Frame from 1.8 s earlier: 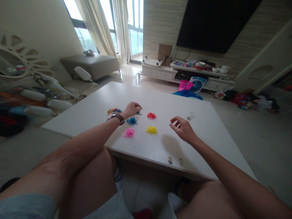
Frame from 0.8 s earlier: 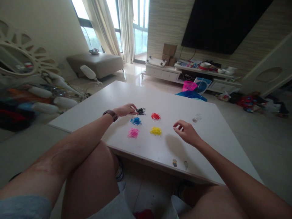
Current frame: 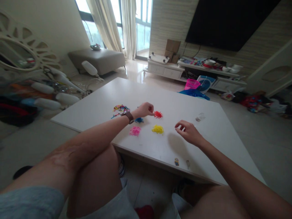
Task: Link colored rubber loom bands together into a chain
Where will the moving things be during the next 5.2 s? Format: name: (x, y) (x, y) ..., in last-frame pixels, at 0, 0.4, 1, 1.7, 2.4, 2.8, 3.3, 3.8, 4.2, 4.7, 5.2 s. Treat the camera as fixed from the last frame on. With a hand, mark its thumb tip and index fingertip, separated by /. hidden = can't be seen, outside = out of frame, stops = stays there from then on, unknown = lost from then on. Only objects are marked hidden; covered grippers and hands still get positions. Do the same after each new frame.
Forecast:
black rubber loom band: hidden hidden hidden hidden hidden hidden hidden hidden (169, 127) (173, 124) (174, 123)
left hand: (154, 115)/(151, 114) (126, 102)/(116, 100) (122, 111)/(119, 109) (122, 110)/(123, 109) (127, 112)/(129, 112) (129, 112)/(131, 110) (129, 113)/(130, 113) (154, 121)/(153, 118) (168, 131)/(167, 128) (172, 126)/(170, 127) (173, 125)/(170, 126)
right hand: (177, 129)/(176, 130) (177, 129)/(176, 130) (174, 130)/(174, 131) (174, 131)/(173, 132) (173, 131)/(173, 133) (173, 132)/(172, 134) (174, 132)/(173, 134) (170, 129)/(168, 129) (171, 127)/(169, 129) (175, 124)/(173, 126) (176, 124)/(174, 121)

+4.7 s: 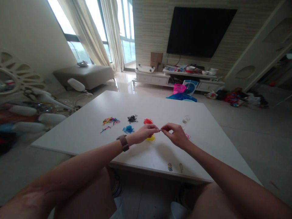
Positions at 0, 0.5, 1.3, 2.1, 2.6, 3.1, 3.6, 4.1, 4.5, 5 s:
black rubber loom band: (160, 130) (161, 129) (161, 129) (160, 128) (155, 125) hidden hidden hidden hidden hidden
left hand: (160, 132)/(159, 133) (160, 131)/(158, 132) (160, 132)/(158, 131) (156, 128)/(156, 130) (152, 124)/(152, 125) (133, 116)/(133, 117) (146, 129)/(151, 123) (157, 134)/(160, 132) (159, 136)/(161, 135) (160, 134)/(158, 133)
right hand: (162, 130)/(161, 131) (162, 130)/(161, 127) (163, 130)/(162, 131) (165, 129)/(165, 131) (163, 128)/(163, 128) (166, 130)/(165, 128) (162, 132)/(161, 133) (159, 135)/(158, 135) (158, 137)/(158, 138) (159, 137)/(159, 139)

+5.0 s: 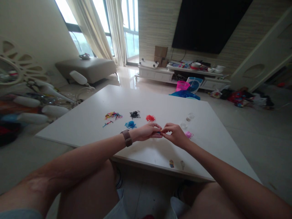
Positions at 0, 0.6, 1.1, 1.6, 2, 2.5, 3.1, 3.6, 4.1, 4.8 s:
blue rubber loom band: hidden (164, 129) (164, 130) (141, 118) hidden hidden hidden hidden hidden hidden
left hand: (163, 131)/(161, 130) (154, 127)/(153, 128) (162, 132)/(163, 129) (140, 119)/(141, 119) (132, 121)/(133, 122) (114, 115)/(112, 111) (112, 111)/(112, 111) (110, 114)/(111, 111) (113, 117)/(113, 115) (116, 119)/(117, 118)
right hand: (162, 134)/(161, 136) (167, 130)/(167, 132) (167, 132)/(165, 134) (166, 133)/(164, 131) (166, 134)/(164, 133) (166, 135)/(164, 134) (165, 135)/(164, 136) (165, 136)/(163, 137) (165, 137)/(163, 138) (165, 139)/(164, 139)

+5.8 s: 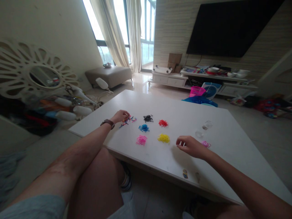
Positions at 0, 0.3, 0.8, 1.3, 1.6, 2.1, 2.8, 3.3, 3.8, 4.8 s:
left hand: (130, 116)/(130, 117) (128, 118)/(130, 116) (129, 118)/(129, 116) (129, 118)/(129, 116) (129, 117)/(129, 116) (128, 118)/(129, 116) (130, 118)/(130, 116) (136, 118)/(135, 116) (171, 133)/(171, 128) (174, 132)/(174, 128)
right hand: (178, 146)/(178, 148) (178, 146)/(178, 148) (178, 147)/(178, 149) (178, 147)/(178, 149) (178, 147)/(178, 149) (178, 148)/(178, 150) (178, 148)/(178, 150) (177, 147)/(178, 149) (171, 136)/(170, 135) (176, 136)/(176, 138)

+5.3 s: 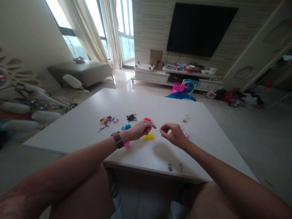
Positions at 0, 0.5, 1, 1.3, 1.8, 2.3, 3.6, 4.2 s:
yellow rubber loom band: (159, 130) (159, 130) (158, 130) (158, 129) (158, 123) (150, 130) hidden hidden
left hand: (153, 126)/(155, 129) (158, 131)/(157, 131) (158, 130)/(157, 131) (157, 128)/(155, 129) (149, 122)/(148, 123) (150, 129)/(149, 131) (157, 134)/(160, 132) (157, 132)/(156, 133)
right hand: (162, 131)/(161, 133) (161, 130)/(161, 132) (160, 130)/(159, 129) (161, 130)/(160, 132) (166, 125)/(166, 127) (164, 127)/(163, 126) (158, 135)/(158, 136) (159, 130)/(160, 132)

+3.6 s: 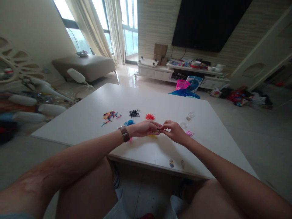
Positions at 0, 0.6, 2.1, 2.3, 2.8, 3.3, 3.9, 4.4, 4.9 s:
left hand: (159, 130)/(163, 128) (159, 128)/(158, 129) (127, 108)/(126, 109) (127, 110)/(126, 110) (124, 117)/(125, 116) (123, 111)/(125, 109) (122, 114)/(121, 112) (126, 115)/(125, 114) (127, 134)/(130, 131)
right hand: (160, 131)/(160, 132) (162, 127)/(162, 129) (165, 127)/(164, 128) (164, 128)/(163, 130) (164, 129)/(163, 131) (164, 129)/(163, 131) (164, 130)/(164, 133) (164, 131)/(164, 133) (163, 133)/(163, 135)

